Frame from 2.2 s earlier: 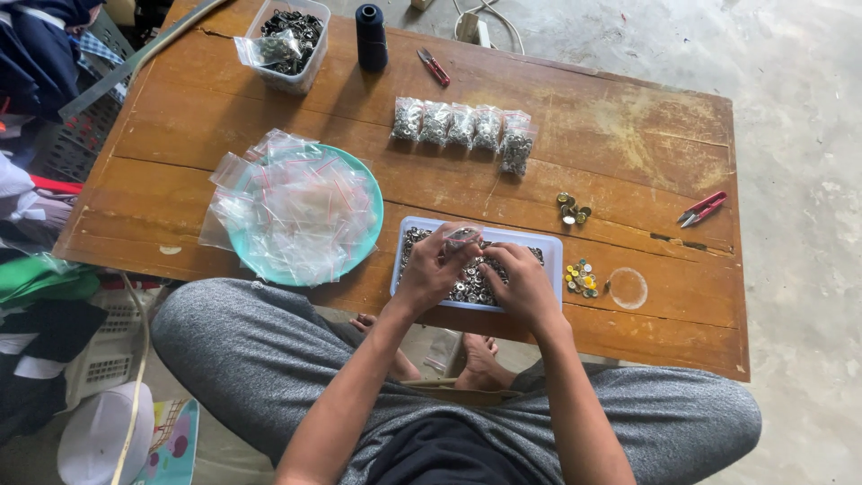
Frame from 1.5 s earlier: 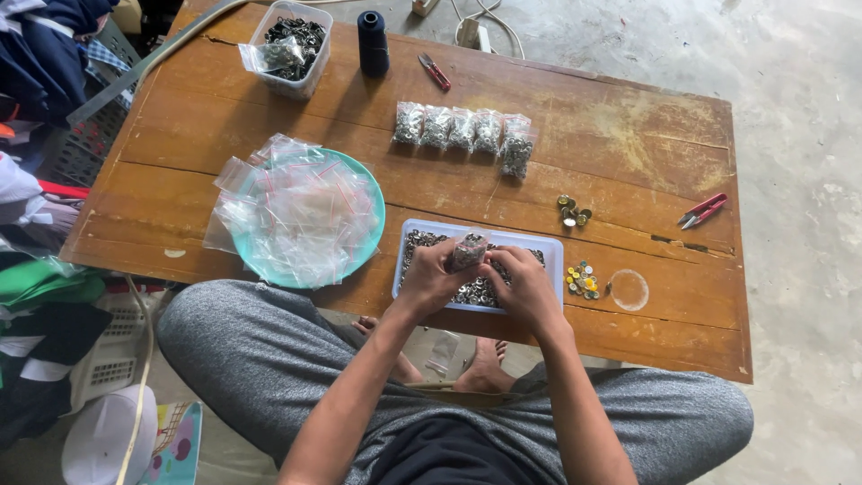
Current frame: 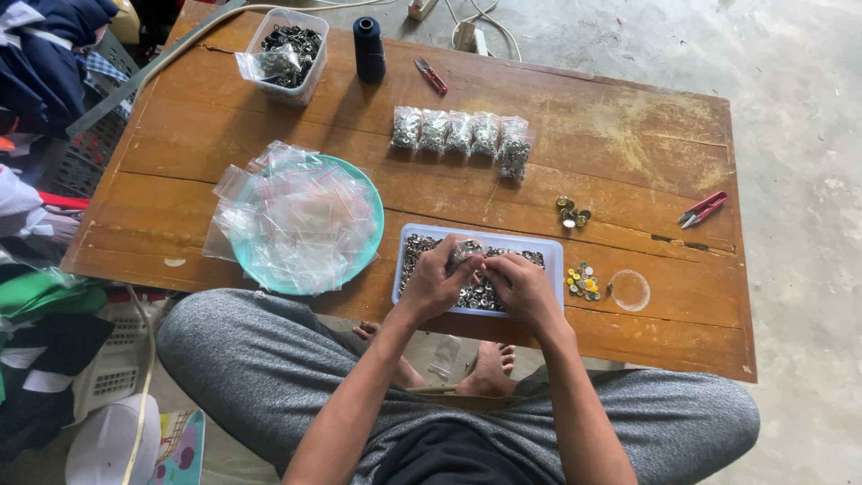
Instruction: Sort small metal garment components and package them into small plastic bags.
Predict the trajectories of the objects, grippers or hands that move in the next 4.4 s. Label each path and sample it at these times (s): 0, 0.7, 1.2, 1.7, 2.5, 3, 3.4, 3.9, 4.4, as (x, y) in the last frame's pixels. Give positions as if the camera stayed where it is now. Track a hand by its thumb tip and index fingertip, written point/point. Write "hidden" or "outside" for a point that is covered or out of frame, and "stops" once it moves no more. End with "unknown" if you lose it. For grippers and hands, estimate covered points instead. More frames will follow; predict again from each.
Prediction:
left hand: (491, 260)/(482, 257) (490, 263)/(474, 259) (491, 264)/(472, 261) (489, 264)/(475, 260) (492, 273)/(475, 264) (496, 279)/(481, 267) (495, 276)/(479, 267) (494, 276)/(478, 264) (481, 264)/(474, 255)
right hand: (484, 273)/(478, 265) (484, 278)/(480, 267) (496, 266)/(490, 257) (489, 273)/(483, 263) (502, 258)/(500, 240) (492, 260)/(482, 250) (483, 259)/(470, 252) (486, 255)/(468, 246) (507, 257)/(495, 250)

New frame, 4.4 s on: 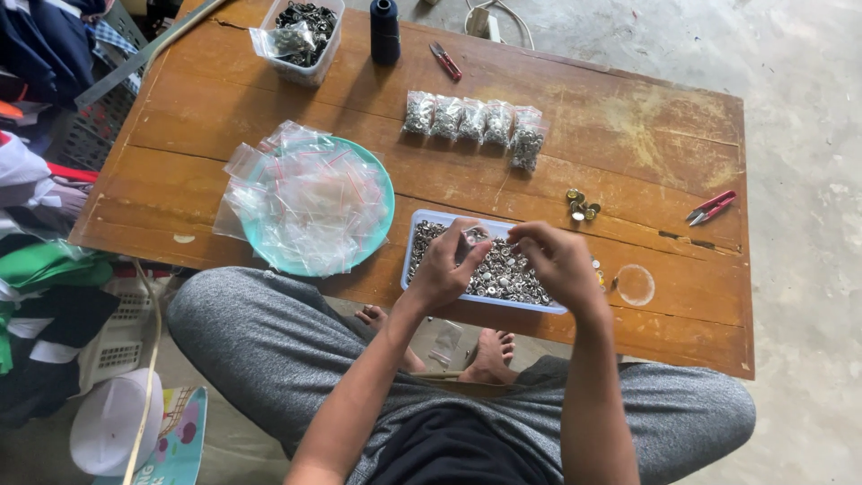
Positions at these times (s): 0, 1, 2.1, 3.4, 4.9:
small plastic bag full of metal parts: (470, 242) (496, 259) (514, 139) (495, 166) (495, 166)
left hand: (494, 248)/(487, 239) (497, 247)/(509, 250) (484, 236)/(486, 205) (341, 237)/(336, 185) (484, 305)/(474, 265)
right hand: (519, 243)/(509, 236) (506, 249)/(506, 245) (523, 121)/(518, 117) (498, 282)/(499, 274) (492, 297)/(486, 291)

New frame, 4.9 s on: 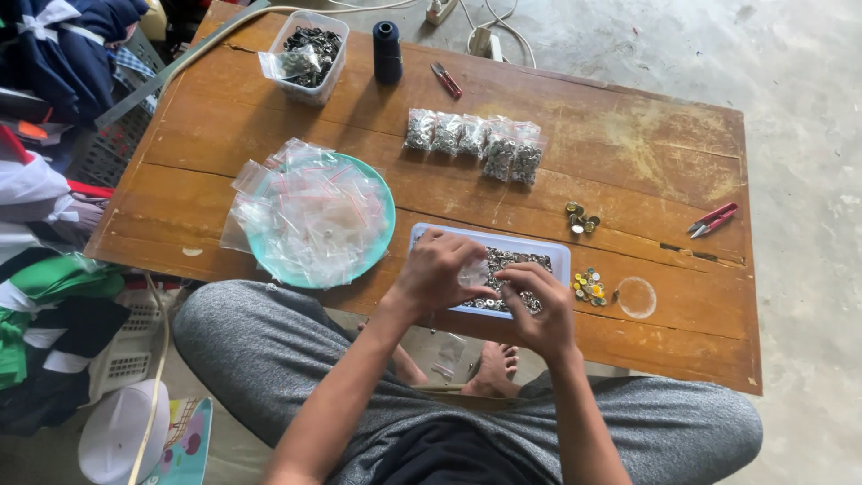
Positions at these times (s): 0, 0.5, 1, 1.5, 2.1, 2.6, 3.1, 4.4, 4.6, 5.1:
small clear zip bag: (473, 272) (477, 274) (476, 278) (472, 262) (479, 270) (477, 271) (465, 256) (476, 264) stops
left hand: (493, 295)/(483, 256) (495, 285)/(485, 257) (487, 280)/(481, 262) (470, 268)/(464, 240) (482, 285)/(488, 256) (482, 282)/(488, 255) (482, 267)/(479, 236) (493, 279)/(485, 242) (491, 278)/(484, 246) (493, 283)/(485, 251)
right hand: (500, 284)/(494, 277) (495, 284)/(490, 267) (475, 292)/(465, 275) (503, 277)/(495, 259) (479, 283)/(472, 272) (479, 284)/(474, 264) (507, 261)/(520, 248) (505, 273)/(500, 268) (507, 281)/(502, 277) (502, 265)/(495, 253)

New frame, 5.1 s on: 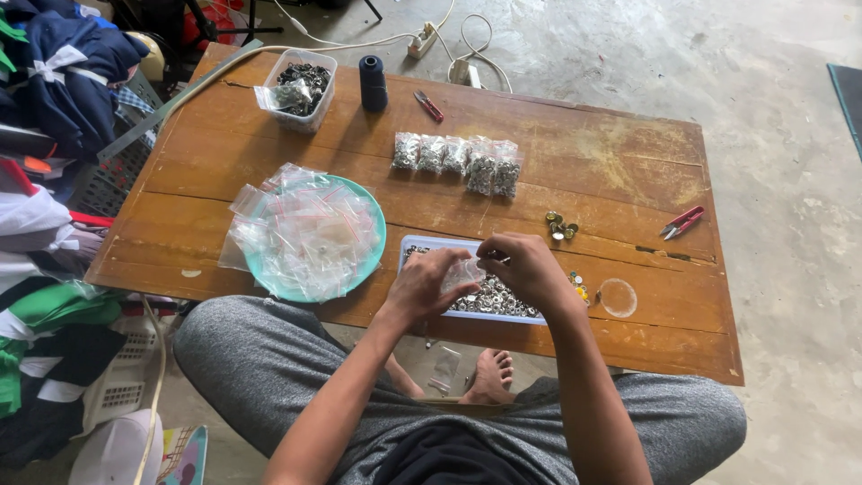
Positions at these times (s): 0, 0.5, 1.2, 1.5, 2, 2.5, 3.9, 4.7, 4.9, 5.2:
small clear zip bag: (463, 273) (461, 271) (446, 257) (448, 257) (456, 265) (463, 270) stops
left hand: (478, 286)/(469, 257) (476, 284)/(464, 259) (462, 263)/(447, 238) (469, 266)/(453, 240) (473, 276)/(460, 252) (477, 282)/(467, 257) (476, 280)/(469, 263) stops
right hand: (484, 267)/(477, 256) (480, 259)/(469, 251) (440, 287)/(453, 278) (453, 292)/(456, 279) (480, 270)/(473, 262) (481, 258)/(476, 251) (501, 276)/(491, 257) (463, 297)/(462, 272) (472, 292)/(472, 274) (489, 282)/(484, 269)

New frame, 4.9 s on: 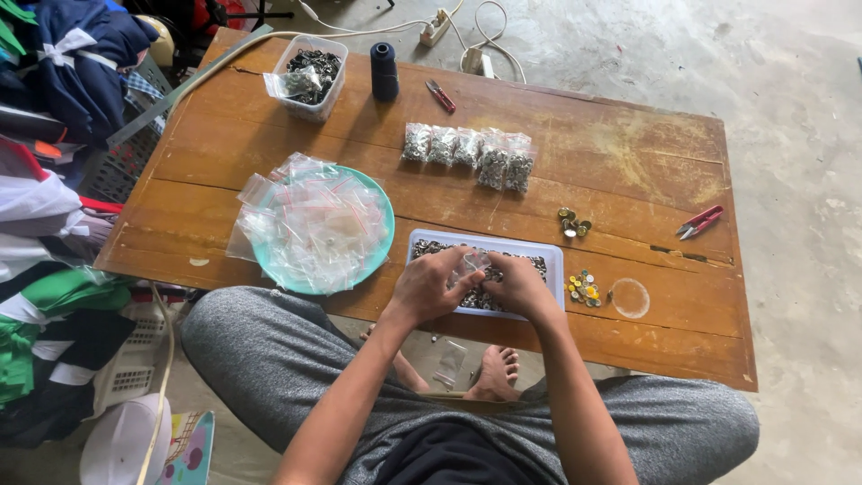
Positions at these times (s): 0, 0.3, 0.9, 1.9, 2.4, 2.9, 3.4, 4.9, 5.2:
left hand: (483, 276)/(475, 256) (483, 278)/(476, 260) (483, 281)/(475, 260) (486, 285)/(477, 262) (485, 284)/(478, 262) (477, 274)/(468, 259) (472, 268)/(457, 264) (485, 286)/(469, 266) (485, 288)/(470, 268)
right hand: (480, 286)/(481, 269) (498, 277)/(493, 264) (504, 270)/(497, 260) (491, 265)/(480, 257) (497, 257)/(483, 252) (507, 274)/(505, 262) (455, 290)/(463, 283) (483, 261)/(475, 257) (485, 265)/(478, 255)

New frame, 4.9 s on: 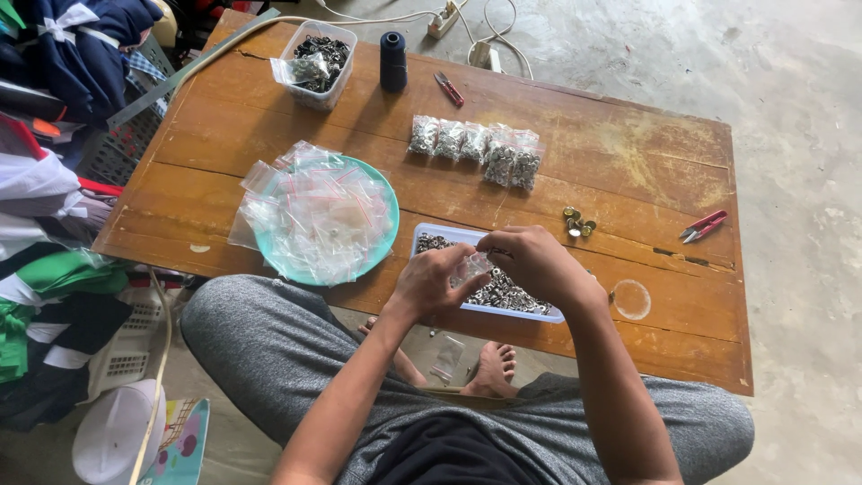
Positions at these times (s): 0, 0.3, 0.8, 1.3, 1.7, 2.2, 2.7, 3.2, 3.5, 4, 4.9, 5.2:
small clear zip bag: (470, 268) (470, 267) (468, 260) (467, 264) (472, 263) (472, 269) (474, 267) (443, 242) (434, 238) (440, 240) (456, 252) (458, 254)
left hand: (491, 281)/(474, 261) (490, 283)/(475, 262) (481, 268)/(469, 261) (482, 270)/(467, 264) (487, 273)/(470, 263) (490, 279)/(475, 264) (488, 277)/(476, 266) (463, 246)/(457, 239) (452, 239)/(454, 228) (456, 244)/(455, 232) (479, 258)/(469, 242) (480, 261)/(469, 244)
right hand: (490, 255)/(481, 252) (491, 260)/(485, 250) (515, 258)/(502, 252) (476, 276)/(473, 267) (501, 261)/(494, 256) (495, 264)/(482, 257) (503, 259)/(493, 247) (498, 262)/(495, 250) (429, 283)/(428, 261) (490, 292)/(484, 283) (475, 291)/(467, 285) (497, 293)/(488, 282)

